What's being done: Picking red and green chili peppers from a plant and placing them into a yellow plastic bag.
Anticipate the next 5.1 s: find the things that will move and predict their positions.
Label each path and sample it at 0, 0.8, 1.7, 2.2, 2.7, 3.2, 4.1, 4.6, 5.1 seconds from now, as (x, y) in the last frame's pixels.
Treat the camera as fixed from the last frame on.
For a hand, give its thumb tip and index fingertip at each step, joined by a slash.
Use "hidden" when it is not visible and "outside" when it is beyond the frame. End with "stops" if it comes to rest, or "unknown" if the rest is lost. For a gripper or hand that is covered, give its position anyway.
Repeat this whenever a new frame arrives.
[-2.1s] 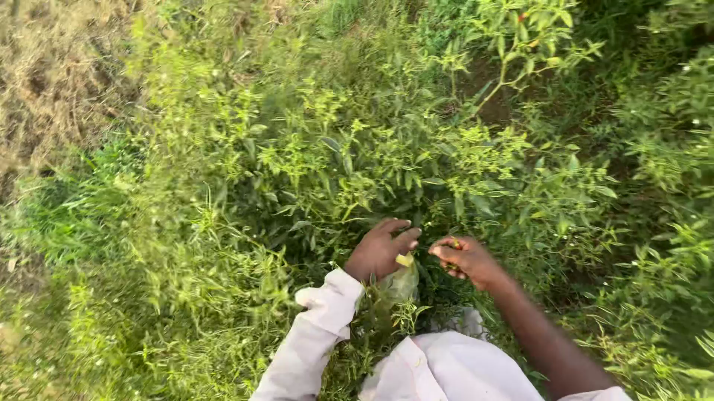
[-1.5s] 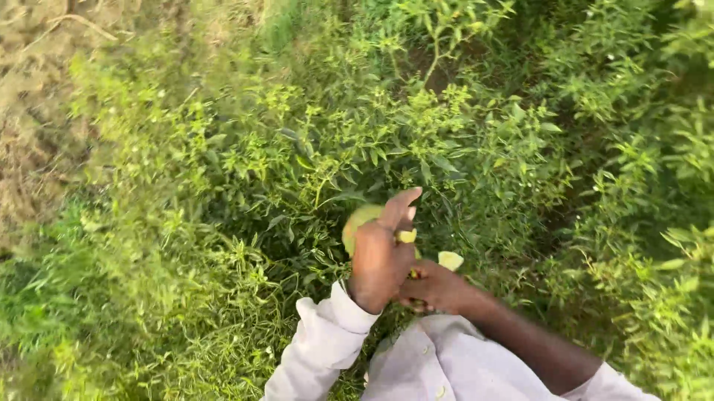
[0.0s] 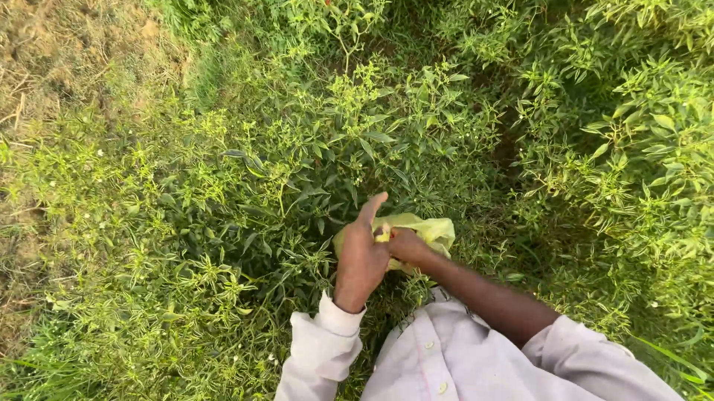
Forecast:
yellow plastic bag: (411, 234) (387, 245) (405, 226) (406, 224) (399, 225) (394, 233) (391, 235) (383, 239) (381, 240)
left hand: (386, 227)/(382, 195) (349, 259)/(337, 228) (371, 266)/(352, 235) (380, 264)/(369, 248) (405, 268)/(392, 273) (405, 274)/(395, 278) (402, 275)/(390, 279) (398, 274)/(390, 278) (396, 273)/(389, 279)
right hand: (377, 247)/(375, 244) (414, 256)/(405, 257) (428, 142)/(428, 147) (446, 139)/(438, 142) (427, 169)/(422, 171) (408, 185)/(395, 178) (413, 192)/(407, 183) (402, 186)/(398, 191) (398, 180)/(405, 185)

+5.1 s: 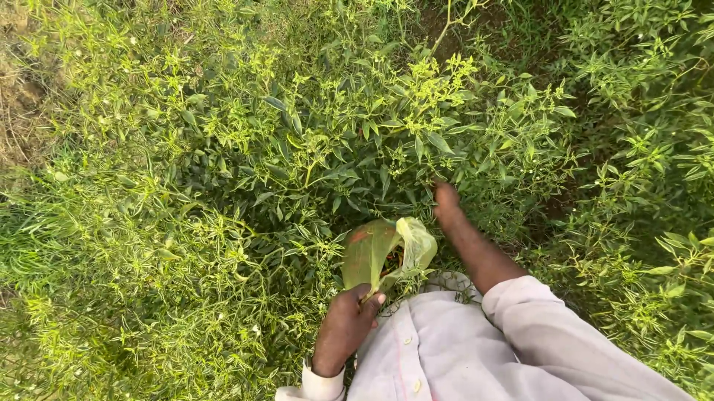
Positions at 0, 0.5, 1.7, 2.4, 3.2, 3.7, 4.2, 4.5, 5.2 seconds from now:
small bunch of green chilies: hidden (434, 190) (465, 201) (440, 174) hidden hidden (448, 153) (436, 125) hidden
left hand: (384, 297)/(376, 293) (383, 299)/(373, 293) (384, 298)/(378, 294) (361, 296)/(357, 291) (360, 298)/(353, 295) (368, 285)/(366, 286) (370, 276)/(366, 276) (361, 284)/(355, 284) (367, 287)/(363, 287)
right hand: (435, 177)/(440, 184) (440, 176)/(436, 177) (467, 182)/(459, 187) (434, 176)/(435, 169) (417, 154)/(415, 149) (417, 157)/(423, 160) (443, 136)/(441, 144) (437, 100)/(429, 109) (405, 106)/(405, 101)

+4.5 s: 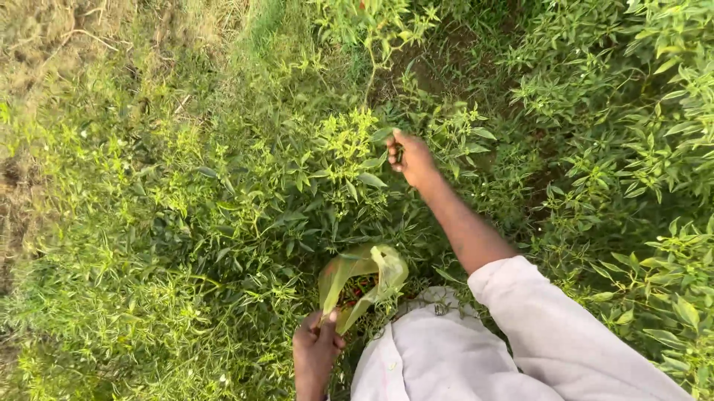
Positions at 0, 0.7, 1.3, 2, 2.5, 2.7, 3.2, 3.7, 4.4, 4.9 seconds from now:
small bunch of green chilies: (398, 154) hidden hidden hidden hidden (379, 71) (340, 224) (341, 182) (357, 238) (371, 288)
left hand: (334, 315)/(332, 314) (340, 317)/(341, 317) (343, 312)/(342, 308) (343, 308)/(343, 304) (346, 302)/(345, 298) (341, 302)/(340, 297) (338, 302)/(340, 298) (342, 307)/(344, 303) (342, 304)/(345, 298) (337, 295)/(345, 286)
right hand: (396, 132)/(390, 140) (376, 136)/(377, 131) (364, 98)/(362, 104) (355, 129)/(352, 128) (344, 95)/(341, 92) (362, 62)/(355, 68) (332, 229)/(329, 232) (327, 167)/(333, 177) (327, 174)/(328, 178) (369, 295)/(375, 296)

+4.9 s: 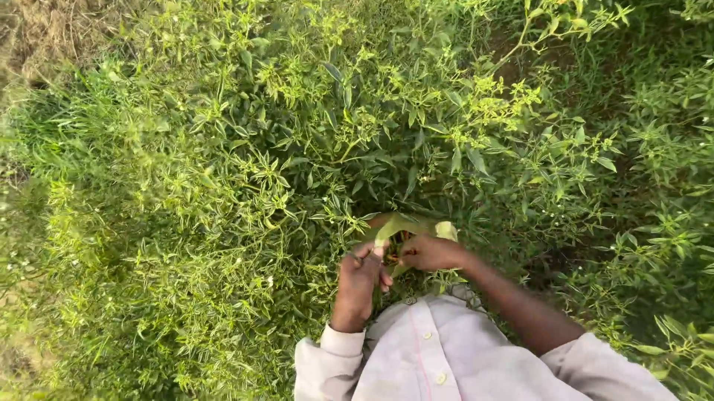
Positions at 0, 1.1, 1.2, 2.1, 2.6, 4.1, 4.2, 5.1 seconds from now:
yellow plastic bag: (404, 234) (398, 250) (392, 259) (387, 265) (382, 259) (460, 249) (494, 246) (655, 297)
left hand: (380, 250)/(388, 244) (392, 283)/(398, 282) (395, 285)/(393, 277) (392, 285)/(394, 280) (395, 282)/(391, 276) (506, 296)/(513, 270) (528, 304)/(544, 285) (500, 354)/(513, 354)
right hand: (399, 262)/(402, 265) (329, 243)/(318, 243) (332, 225)/(327, 228) (323, 236)/(324, 230) (331, 225)/(340, 226) (509, 267)/(484, 259) (551, 262)/(525, 255) unknown

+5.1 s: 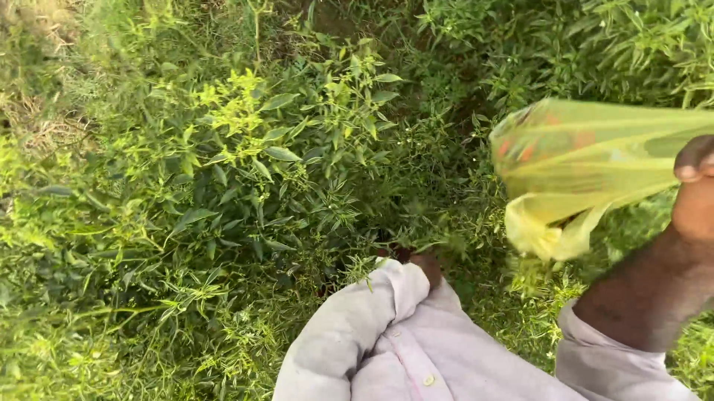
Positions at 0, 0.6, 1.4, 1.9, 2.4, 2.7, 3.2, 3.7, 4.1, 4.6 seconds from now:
yellow plastic bag: (479, 170) (570, 134) (561, 155) (555, 169) (521, 127) (530, 94) (519, 73) (493, 28) (498, 28) (487, 33)
left hand: (446, 274)/(457, 265) (300, 207)/(299, 192) (229, 231)/(230, 218) (261, 237)/(253, 222) (381, 184)/(376, 169) (374, 103)/(380, 91) (363, 74)/(362, 66) (369, 77)/(368, 71) (374, 63)/(372, 58) (376, 65)/(374, 62)

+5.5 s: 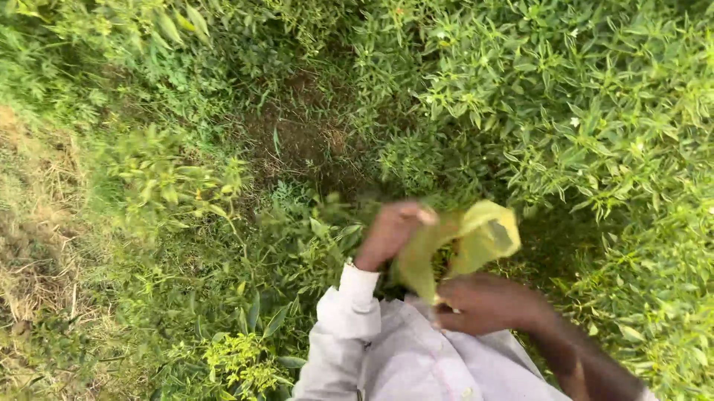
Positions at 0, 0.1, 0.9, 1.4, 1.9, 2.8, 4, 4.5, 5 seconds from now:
yellow plastic bag: (460, 243) (456, 237) (408, 249) (395, 238) (375, 254) (372, 250) (381, 248) (375, 242) (375, 240)
left hand: (419, 215)/(427, 216) (450, 249)/(456, 249) (394, 277)/(396, 277) (421, 298)/(419, 285) (390, 293)/(405, 263) (412, 255)/(413, 260) (413, 255)/(414, 261) (411, 252)/(412, 257) (408, 244)/(410, 249)
right hand: (438, 319)/(447, 308) (434, 318)/(449, 310) (445, 321)/(455, 318) (435, 265)/(436, 268) (410, 301)/(401, 287) (347, 271)/(344, 282) (328, 250)/(313, 253) (360, 214)/(347, 205) (351, 227)/(359, 223)

